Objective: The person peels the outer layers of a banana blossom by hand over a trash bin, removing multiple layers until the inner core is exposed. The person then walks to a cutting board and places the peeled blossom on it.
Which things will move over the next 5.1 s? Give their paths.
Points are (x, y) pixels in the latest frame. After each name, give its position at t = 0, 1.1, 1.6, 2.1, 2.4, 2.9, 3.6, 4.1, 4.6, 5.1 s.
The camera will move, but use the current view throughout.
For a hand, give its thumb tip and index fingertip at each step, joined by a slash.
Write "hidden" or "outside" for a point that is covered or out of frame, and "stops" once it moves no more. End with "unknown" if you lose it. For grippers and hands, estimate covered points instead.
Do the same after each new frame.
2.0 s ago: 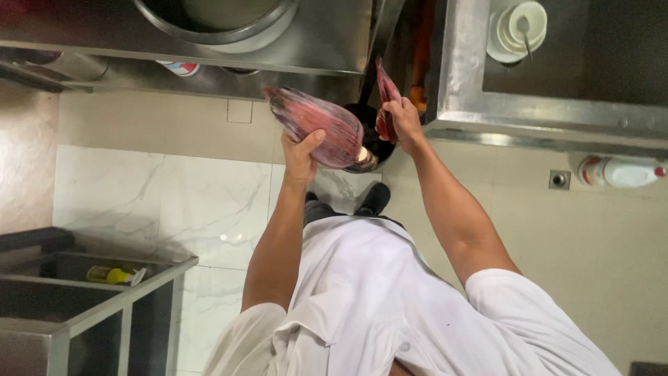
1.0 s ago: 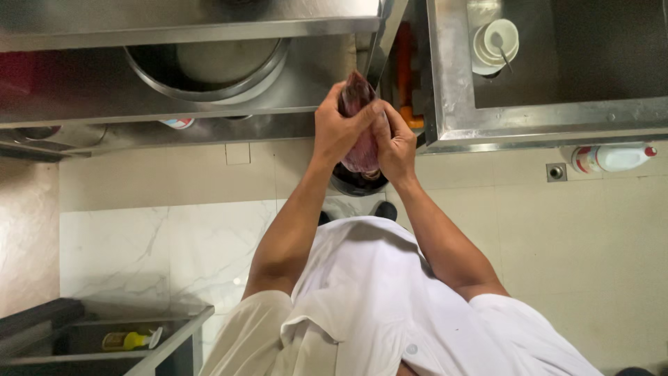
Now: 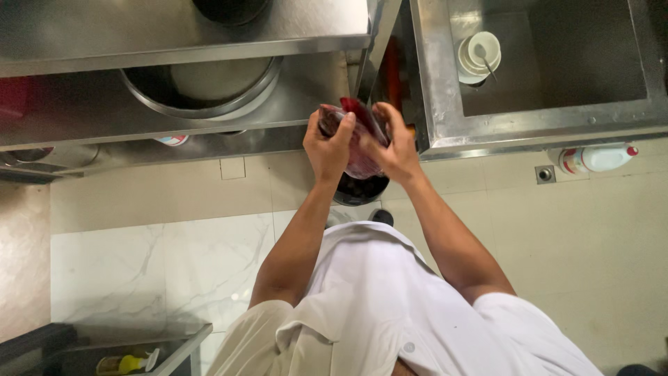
purple banana blossom: (357, 141) (357, 134) (356, 134) (351, 129) (355, 119) (354, 123) (343, 135) (345, 137) (356, 139) (376, 162)
red-purple banana blossom bracts: (365, 117) (381, 82) (376, 75) (366, 70) (397, 69) (398, 70) (387, 81) (377, 87) (374, 90) (374, 102)
left hand: (349, 115)/(342, 114) (336, 116)/(335, 98) (333, 117)/(335, 98) (339, 123)/(340, 100) (358, 101)/(308, 87) (356, 108)/(321, 108) (341, 121)/(317, 109) (343, 133)/(323, 108) (358, 140)/(350, 109) (380, 170)/(391, 143)
right hand: (366, 137)/(378, 109) (385, 102)/(377, 113) (378, 101)/(374, 106) (371, 99)/(360, 101) (388, 93)/(388, 90) (390, 88)/(392, 89) (381, 94)/(381, 93) (367, 110)/(370, 106) (371, 120)/(373, 113) (379, 117)/(361, 120)

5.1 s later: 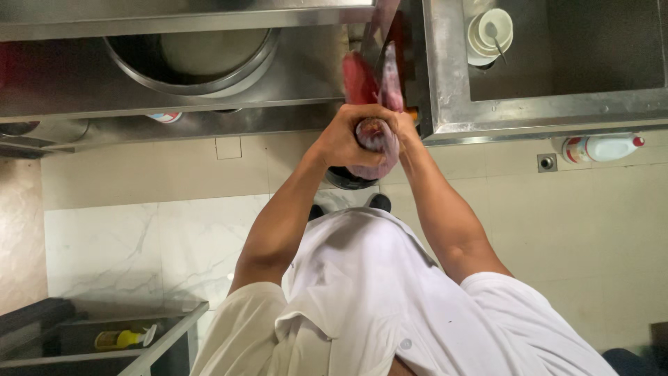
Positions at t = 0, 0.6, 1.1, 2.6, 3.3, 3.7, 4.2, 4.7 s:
purple banana blossom: (376, 146) (329, 124) (336, 121) (348, 118) (360, 109) (361, 110) (357, 105) (351, 99)
left hand: (380, 156)/(393, 128) (318, 121)/(312, 87) (328, 117)/(323, 84) (352, 90)/(343, 83) (375, 146)/(351, 84) (377, 147)/(352, 85) (374, 139)/(347, 85) (371, 133)/(342, 79)
right hand: (381, 98)/(361, 101) (380, 113)/(385, 113) (373, 111)/(367, 121) (366, 124)/(367, 94) (383, 85)/(379, 67) (389, 85)/(378, 66) (403, 62)/(391, 55) (370, 105)/(374, 81)

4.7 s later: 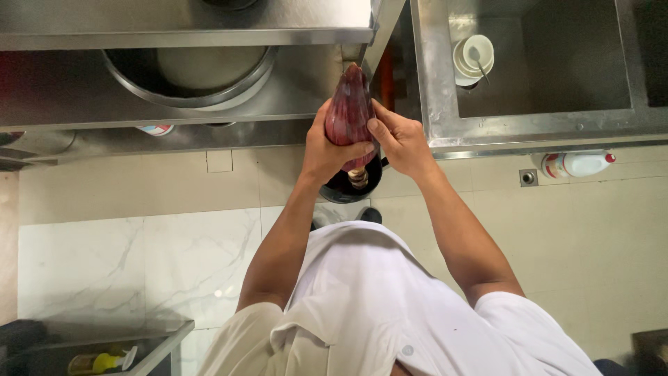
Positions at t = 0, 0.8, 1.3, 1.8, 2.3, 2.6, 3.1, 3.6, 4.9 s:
purple banana blossom: (351, 115) (349, 115) (352, 114) (348, 111) (356, 115) (357, 119) (358, 129) (353, 129) (371, 140)
left hand: (370, 147)/(342, 96) (367, 146)/(337, 99) (370, 143)/(342, 100) (368, 138)/(337, 95) (377, 144)/(349, 100) (375, 149)/(350, 100) (369, 160)/(346, 107) (354, 100)/(346, 101) (380, 121)/(373, 119)
right hand: (369, 121)/(372, 98) (375, 116)/(377, 117) (382, 108)/(382, 102) (379, 114)/(387, 91) (383, 103)/(373, 110) (385, 100)/(373, 106) (369, 100)/(360, 106) (370, 103)/(366, 100) (380, 125)/(371, 126)

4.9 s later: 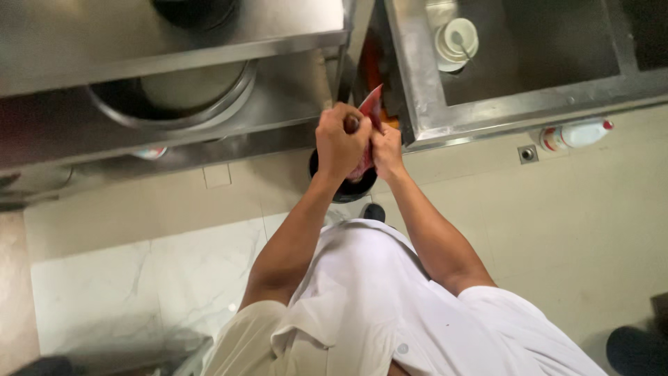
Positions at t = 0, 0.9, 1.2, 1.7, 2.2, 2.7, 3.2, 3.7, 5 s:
purple banana blossom: (360, 139) (394, 157) (386, 141) (353, 108) (339, 108) (339, 111) (338, 120) (334, 115) (321, 129)
crumpled red banana blossom bracts: (372, 106) hidden hidden (381, 84) (364, 89) (376, 87) (370, 91) (375, 92) (366, 108)
left hand: (366, 119)/(358, 119) (395, 116)/(370, 126) (359, 88)/(337, 101) (363, 108)/(326, 81) (331, 89)/(318, 86) (340, 96)/(331, 97) (339, 109)/(330, 109) (340, 104)/(333, 105) (303, 107)/(295, 107)
right hand: (368, 123)/(360, 124) (420, 139)/(408, 134) (414, 121)/(400, 115) (382, 90)/(379, 92) (365, 91)/(364, 82) (360, 85)/(355, 91) (364, 94)/(355, 100) (346, 88)/(349, 100) (378, 92)/(361, 104)

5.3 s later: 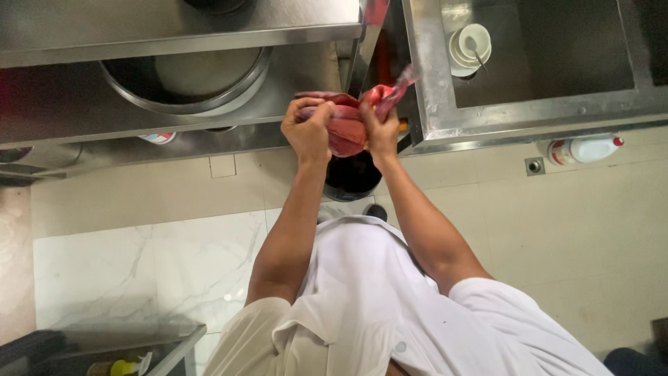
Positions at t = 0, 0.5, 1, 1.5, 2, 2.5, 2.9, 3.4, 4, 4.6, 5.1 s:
purple banana blossom: (340, 125) (347, 139) (352, 151) (358, 127) (359, 126) (302, 126) (302, 123) (322, 114) (337, 126) (353, 116) (359, 117)
crumpled red banana blossom bracts: (385, 98) (379, 100) (368, 108) (384, 89) (391, 79) (378, 100) hidden hidden hidden hidden hidden
left hand: (329, 106)/(321, 104) (347, 121)/(339, 116) (356, 140)/(350, 134) (366, 121)/(361, 102) (377, 139)/(358, 102) (299, 127)/(286, 99) (294, 118)/(281, 89) (318, 112)/(307, 83) (343, 130)/(333, 96) (361, 116)/(339, 85) (367, 157)/(350, 96)
right hand: (366, 106)/(374, 98) (366, 98)/(368, 107) (370, 123)/(356, 119) (377, 106)/(380, 94) (385, 91)/(386, 93) (377, 115)/(384, 109) (381, 111)/(378, 127) (369, 109)/(356, 126) (366, 112)/(363, 130) (353, 137)/(363, 100) (382, 91)/(375, 79)

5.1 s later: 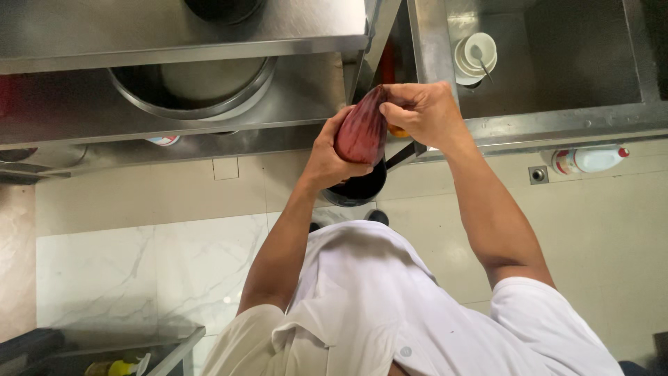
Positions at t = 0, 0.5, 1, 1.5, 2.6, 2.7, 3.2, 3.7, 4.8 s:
purple banana blossom: (362, 128) (360, 129) (355, 126) (355, 116) (354, 115) (349, 121) (373, 143) (322, 136) (375, 123)
red banana blossom bract with florets: hidden hidden (388, 113) hidden (383, 83) (375, 91) (387, 89) (374, 119) hidden
left hand: (369, 169)/(354, 108) (368, 168)/(349, 107) (363, 167)/(351, 107) (369, 156)/(343, 104) (365, 129)/(342, 97) (357, 99)/(338, 98) (373, 128)/(363, 116) (316, 120)/(311, 105) (388, 154)/(368, 107)
right hand: (386, 105)/(379, 92) (391, 101)/(382, 90) (394, 80)/(392, 84) (377, 113)/(363, 107) (386, 106)/(375, 98) (372, 119)/(372, 105) (392, 89)/(377, 97) (374, 127)/(370, 125) (396, 108)/(391, 88)

